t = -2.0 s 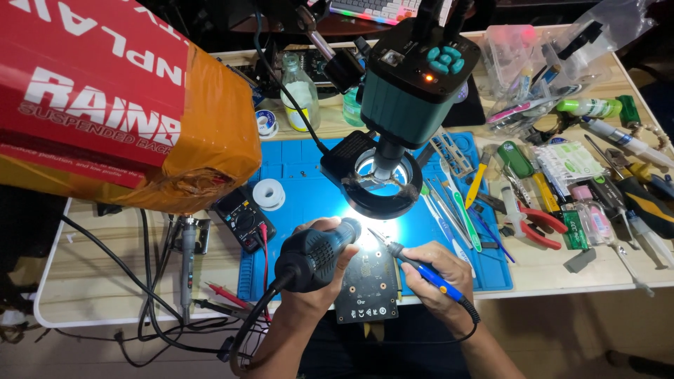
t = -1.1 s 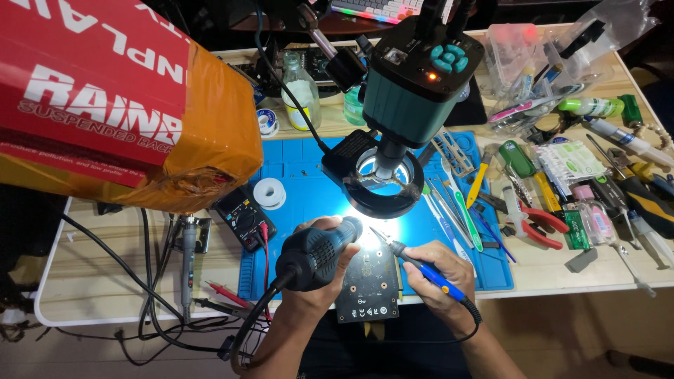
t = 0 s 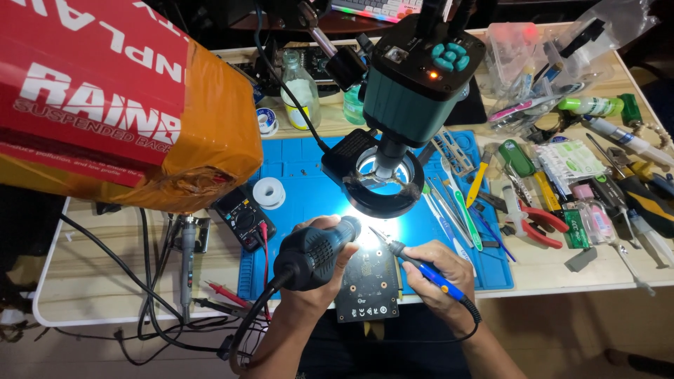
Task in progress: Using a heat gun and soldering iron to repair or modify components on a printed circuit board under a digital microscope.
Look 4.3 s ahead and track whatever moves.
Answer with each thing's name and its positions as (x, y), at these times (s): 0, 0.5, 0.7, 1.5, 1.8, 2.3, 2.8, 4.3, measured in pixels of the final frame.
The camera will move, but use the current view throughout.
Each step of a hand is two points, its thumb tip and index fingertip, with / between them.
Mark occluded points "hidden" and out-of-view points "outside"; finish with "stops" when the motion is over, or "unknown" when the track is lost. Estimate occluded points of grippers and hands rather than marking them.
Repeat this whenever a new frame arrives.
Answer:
black hot air gun: (313, 255) (298, 276) (268, 320) outside (8, 225) (45, 218) hidden hidden
blue-handled soldering iron: (428, 272) (432, 272) (431, 274) (434, 269) (435, 267) (431, 270) (433, 274) (429, 368)
left hand: (356, 250)/(333, 224) (346, 261)/(328, 234) (320, 295)/(299, 262) outside outside (56, 207)/(53, 196) (54, 217)/(79, 194) (76, 253)/(71, 263)
right hand: (405, 264)/(405, 253) (409, 265)/(409, 253) (409, 265)/(410, 253) (413, 261)/(416, 247) (414, 260)/(417, 247) (413, 264)/(414, 250) (412, 268)/(414, 254) (411, 362)/(411, 343)

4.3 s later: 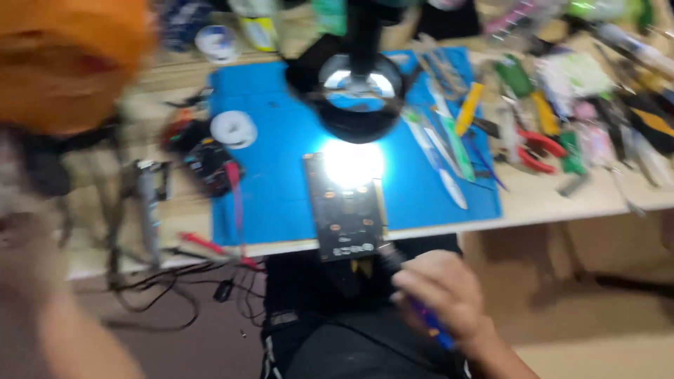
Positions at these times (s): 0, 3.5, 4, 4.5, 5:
white cotton swab: hidden (425, 133) (425, 133) (424, 134) (413, 142)
right hand: (399, 296)/(399, 277) (474, 140)/(492, 127) (448, 156)/(453, 151) (442, 160)/(440, 150) (436, 154)/(438, 160)

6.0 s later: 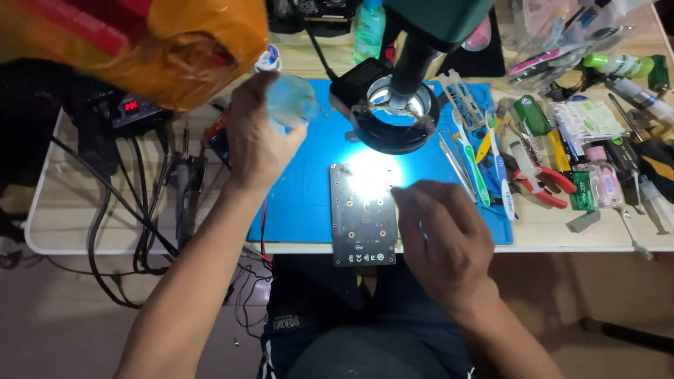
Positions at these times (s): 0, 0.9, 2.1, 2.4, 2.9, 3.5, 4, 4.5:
white cotton swab: (415, 199) (377, 185) (376, 181) (377, 182) (394, 181) (421, 187) (400, 178) (393, 180)
clear bottle with yellow label: (289, 102) (306, 140) (314, 138) (316, 138) (311, 129) (285, 60) (302, 38) (301, 30)
left hand: (295, 116)/(276, 77) (308, 147)/(327, 127) (311, 149)/(333, 130) (311, 149)/(333, 130) (308, 136)/(321, 109) (310, 77)/(259, 40) (323, 56)/(285, 14) (319, 50)/(281, 9)
right hand: (395, 196)/(400, 194) (377, 184)/(383, 185) (378, 180)/(386, 186) (381, 183)/(387, 188) (403, 182)/(402, 182) (435, 191)/(430, 186) (409, 176)/(406, 178) (407, 176)/(412, 189)

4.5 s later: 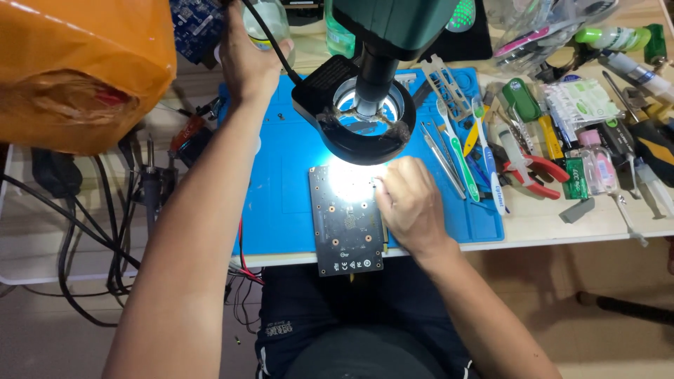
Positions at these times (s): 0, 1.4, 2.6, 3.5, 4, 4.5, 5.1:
left hand: (289, 42)/outside (366, 261)/(322, 193) (361, 280)/(329, 207) (362, 275)/(329, 208) (362, 276)/(328, 208) (365, 286)/(329, 207) (364, 283)/(329, 207)

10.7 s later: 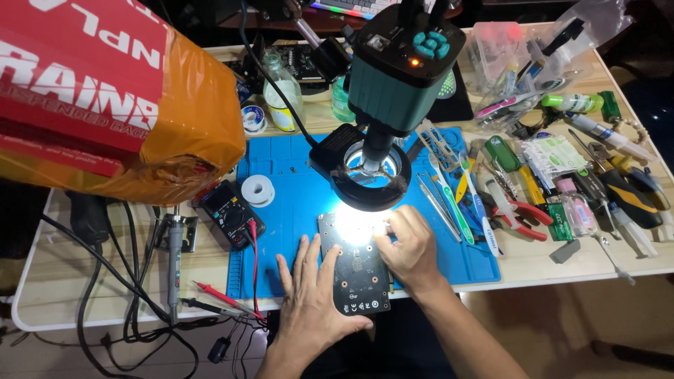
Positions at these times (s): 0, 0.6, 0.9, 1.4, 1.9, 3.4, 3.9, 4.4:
left hand: (372, 328)/(336, 249) (373, 324)/(336, 249) (373, 321)/(336, 247) (375, 322)/(336, 248) (370, 316)/(338, 248) (374, 302)/(339, 256) stops
right hand: (386, 224)/(394, 237) (394, 222)/(393, 231) (395, 221)/(393, 226) (395, 227)/(392, 229) (385, 224)/(390, 235) (399, 224)/(402, 226) (402, 220)/(402, 220) (404, 220)/(404, 221)

